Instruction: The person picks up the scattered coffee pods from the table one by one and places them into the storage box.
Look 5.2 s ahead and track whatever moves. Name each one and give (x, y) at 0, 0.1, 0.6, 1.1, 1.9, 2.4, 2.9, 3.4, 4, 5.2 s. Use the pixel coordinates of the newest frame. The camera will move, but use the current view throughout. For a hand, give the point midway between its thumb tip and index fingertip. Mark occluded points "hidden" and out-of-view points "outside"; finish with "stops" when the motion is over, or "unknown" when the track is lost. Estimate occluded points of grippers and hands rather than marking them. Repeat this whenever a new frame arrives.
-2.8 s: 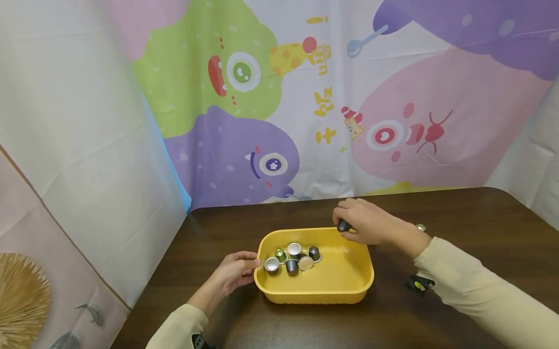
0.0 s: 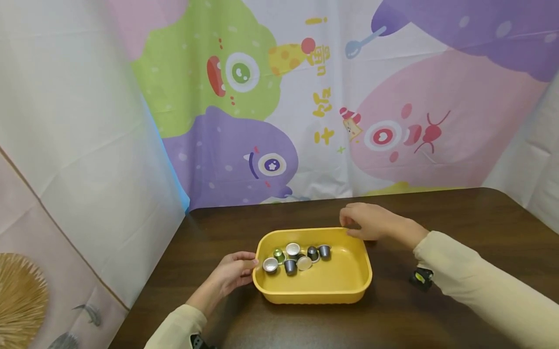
green coffee pod: hidden hidden hidden hidden (417, 230) (416, 230) (416, 231) (411, 231) (406, 230) (388, 224)
right hand: (341, 227) (346, 226) (372, 224) (388, 224) (404, 228) (403, 229) (403, 232) (399, 232) (394, 230) (378, 224)

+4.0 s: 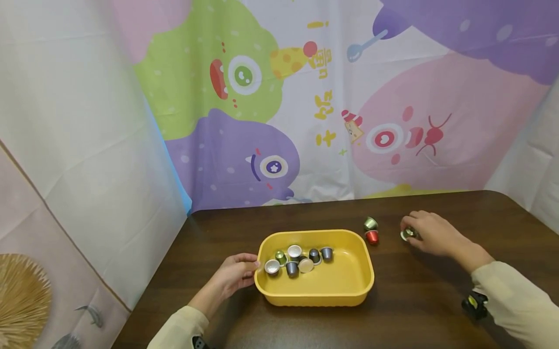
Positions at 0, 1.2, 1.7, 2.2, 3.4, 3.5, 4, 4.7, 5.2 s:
green coffee pod: (408, 233) (390, 226) (382, 222) (374, 221) (350, 223) (348, 223) (335, 224) (319, 236) (319, 253)
right hand: (396, 232) (380, 227) (373, 223) (364, 223) (341, 225) (339, 225) (327, 226) (312, 238) (317, 251)

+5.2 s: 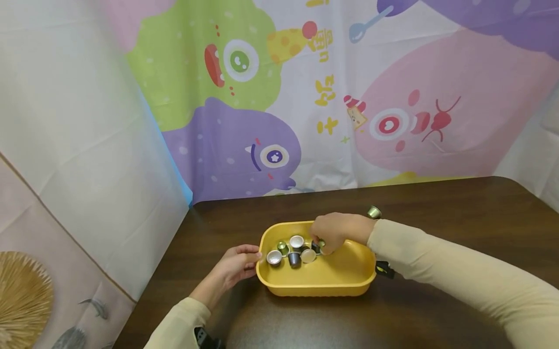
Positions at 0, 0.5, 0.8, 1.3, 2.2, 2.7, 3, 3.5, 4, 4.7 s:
green coffee pod: (321, 245) (320, 254) (322, 258) (324, 259) (328, 261) stops
right hand: (319, 243) (318, 252) (321, 254) (321, 252) (320, 250) (323, 237) (332, 226) (351, 213) (362, 218) (367, 227)

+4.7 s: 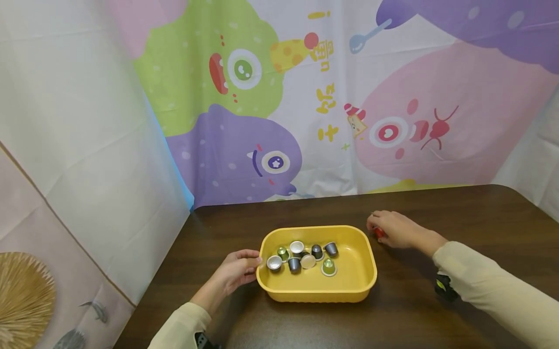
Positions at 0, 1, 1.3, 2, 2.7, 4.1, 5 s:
red coffee pod: (379, 233) (384, 233) (382, 231) (377, 229) (374, 228) (351, 245) (325, 256)
right hand: (367, 233) (373, 234) (371, 232) (366, 230) (364, 229) (345, 245) (325, 251)

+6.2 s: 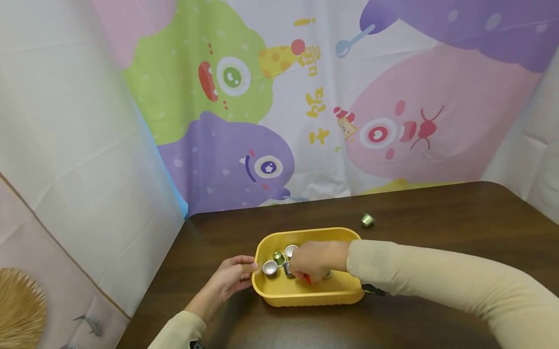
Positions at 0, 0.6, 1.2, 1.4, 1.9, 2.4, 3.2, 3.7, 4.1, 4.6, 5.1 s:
right hand: (306, 271) (306, 272) (314, 255) (319, 246) (339, 225) (349, 217) (354, 219) stops

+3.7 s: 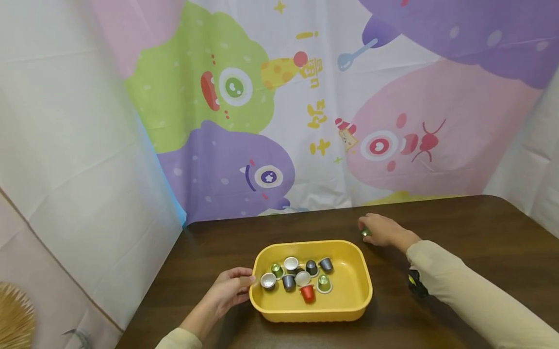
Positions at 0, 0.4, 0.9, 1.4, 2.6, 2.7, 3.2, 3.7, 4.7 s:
green coffee pod: (365, 233) (365, 234) (367, 235) (368, 235) (367, 236) (366, 236) (363, 238) (357, 241) (334, 253)
right hand: (356, 232) (355, 232) (356, 235) (357, 234) (357, 235) (357, 236) (355, 238) (348, 242) (332, 254)

